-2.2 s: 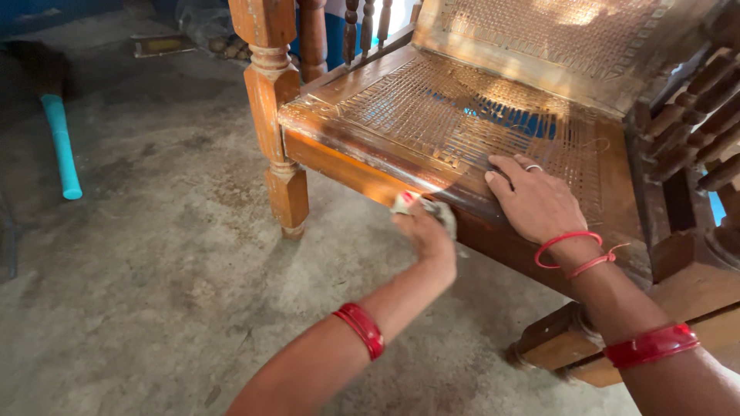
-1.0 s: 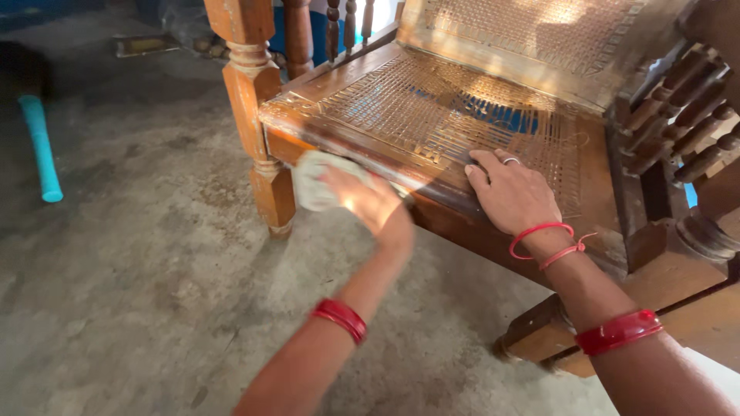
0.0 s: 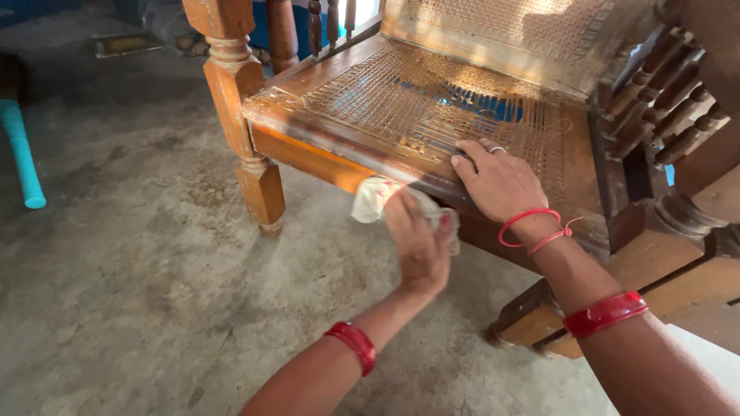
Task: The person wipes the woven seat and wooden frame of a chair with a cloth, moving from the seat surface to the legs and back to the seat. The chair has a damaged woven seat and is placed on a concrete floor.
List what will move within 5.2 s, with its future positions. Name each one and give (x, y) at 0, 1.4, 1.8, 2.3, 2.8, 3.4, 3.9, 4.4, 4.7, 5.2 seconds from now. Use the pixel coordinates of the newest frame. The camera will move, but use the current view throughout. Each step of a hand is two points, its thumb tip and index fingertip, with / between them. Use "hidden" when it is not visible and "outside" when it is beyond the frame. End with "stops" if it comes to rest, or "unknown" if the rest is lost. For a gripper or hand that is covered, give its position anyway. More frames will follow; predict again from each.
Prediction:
off-white cleaning cloth: (393, 206) (515, 254) (519, 248) (548, 189) (512, 200) outside (715, 305) outside outside outside
left hand: (436, 211)/(392, 187) (511, 244)/(513, 244) (509, 221)/(502, 202) (441, 143)/(435, 128) (443, 170)/(422, 145) (724, 276)/(679, 191) (725, 271)/(681, 197) (686, 194)/(635, 187) (719, 231)/(641, 195) (730, 233)/(651, 210)
right hand: (458, 159)/(461, 145) (481, 136)/(477, 126) (544, 161)/(512, 146) (547, 201)/(546, 176) (514, 228)/(514, 190) outside (719, 339)/(692, 308) (728, 295)/(710, 265) outside outside

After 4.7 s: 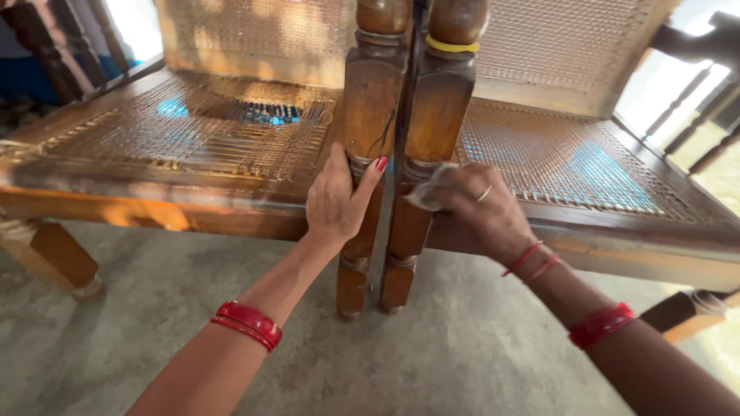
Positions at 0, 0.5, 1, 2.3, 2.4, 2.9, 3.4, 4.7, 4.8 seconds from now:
off-white cleaning cloth: (432, 187) (447, 162) (457, 153) (467, 142) (468, 143) (418, 194) (394, 264) (401, 265) (401, 271)
left hand: (381, 162)/(344, 152) (381, 162)/(346, 162) (382, 163)/(346, 160) (382, 164)/(348, 166) (383, 164)/(347, 162) (377, 163)/(345, 155) (376, 167)/(349, 160) (388, 196)/(339, 162) (390, 196)/(339, 162)
right hand: (448, 213)/(434, 189) (415, 184)/(444, 154) (415, 179)/(416, 142) (425, 166)/(433, 135) (425, 175)/(430, 145) (416, 227)/(398, 199) (412, 268)/(391, 255) (384, 259)/(423, 243) (390, 258)/(414, 239)

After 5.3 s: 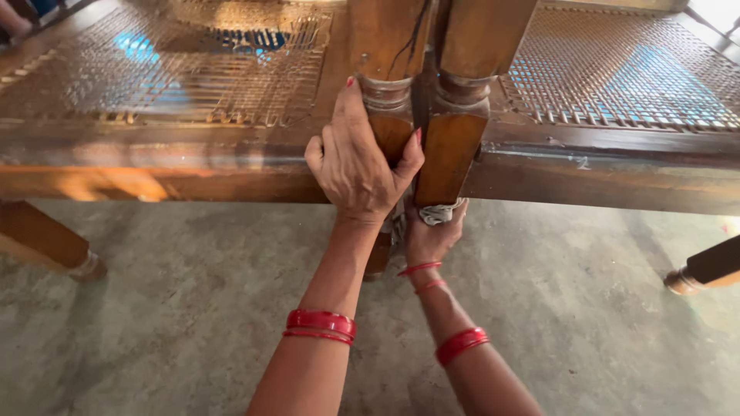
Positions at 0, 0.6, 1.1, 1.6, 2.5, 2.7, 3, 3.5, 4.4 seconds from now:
off-white cleaning cloth: (430, 215) (438, 217) (439, 231) (450, 239) (438, 220) (441, 230) (458, 244) (432, 266) (457, 219)
right hand: (409, 204)/(446, 188) (412, 204)/(440, 186) (421, 211)/(428, 200) (427, 215)/(432, 209) (406, 211)/(446, 198) (405, 233)/(451, 216) (450, 237)/(452, 231) (448, 233)/(438, 227) (466, 204)/(456, 201)

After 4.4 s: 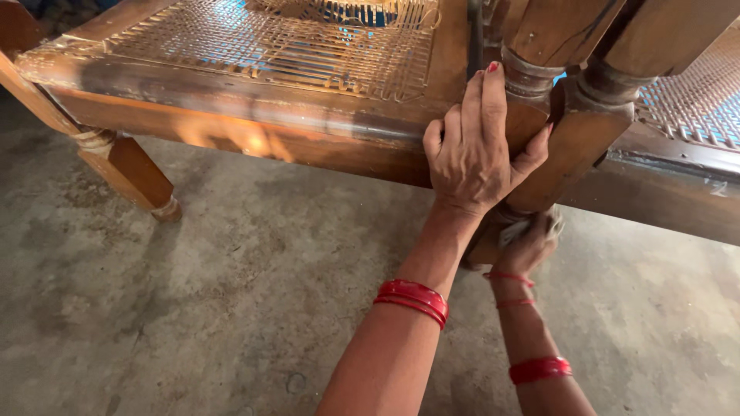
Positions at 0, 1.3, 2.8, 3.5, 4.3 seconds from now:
off-white cleaning cloth: (532, 228) (494, 268) (509, 252) (529, 225) (510, 243)
right hand: (545, 214)/(533, 209) (524, 231)/(511, 230) (528, 227)/(520, 228) (539, 212)/(533, 211) (535, 212)/(527, 217)

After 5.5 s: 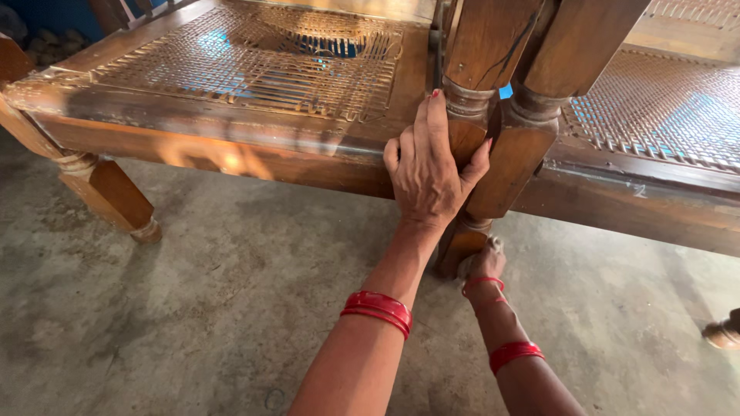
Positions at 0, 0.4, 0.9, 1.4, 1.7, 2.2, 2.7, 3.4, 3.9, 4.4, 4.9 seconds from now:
off-white cleaning cloth: (481, 254) (488, 248) (490, 214) (521, 234) (486, 267) (506, 259) (497, 257) (500, 261) (481, 270) (467, 263) (494, 251)
right hand: (498, 232)/(486, 234) (495, 231)/(490, 233) (466, 233)/(471, 212) (462, 251)/(451, 232) (449, 281)/(438, 267) (455, 274)/(439, 259) (458, 269)/(448, 253) (451, 271)/(445, 261) (455, 281)/(440, 257) (459, 271)/(444, 252) (460, 257)/(453, 233)

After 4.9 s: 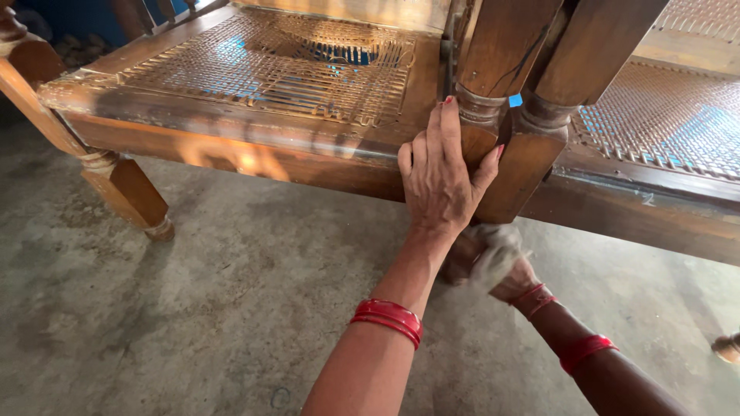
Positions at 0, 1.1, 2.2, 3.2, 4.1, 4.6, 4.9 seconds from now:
off-white cleaning cloth: (497, 255) (510, 256) (480, 276) (503, 264) (480, 268) (503, 255) (482, 267)
right hand: (463, 261)/(456, 238) (466, 267)/(447, 249) (460, 288)/(445, 271) (456, 280)/(440, 270) (454, 273)/(448, 257) (454, 256)/(448, 244) (452, 266)/(445, 249)

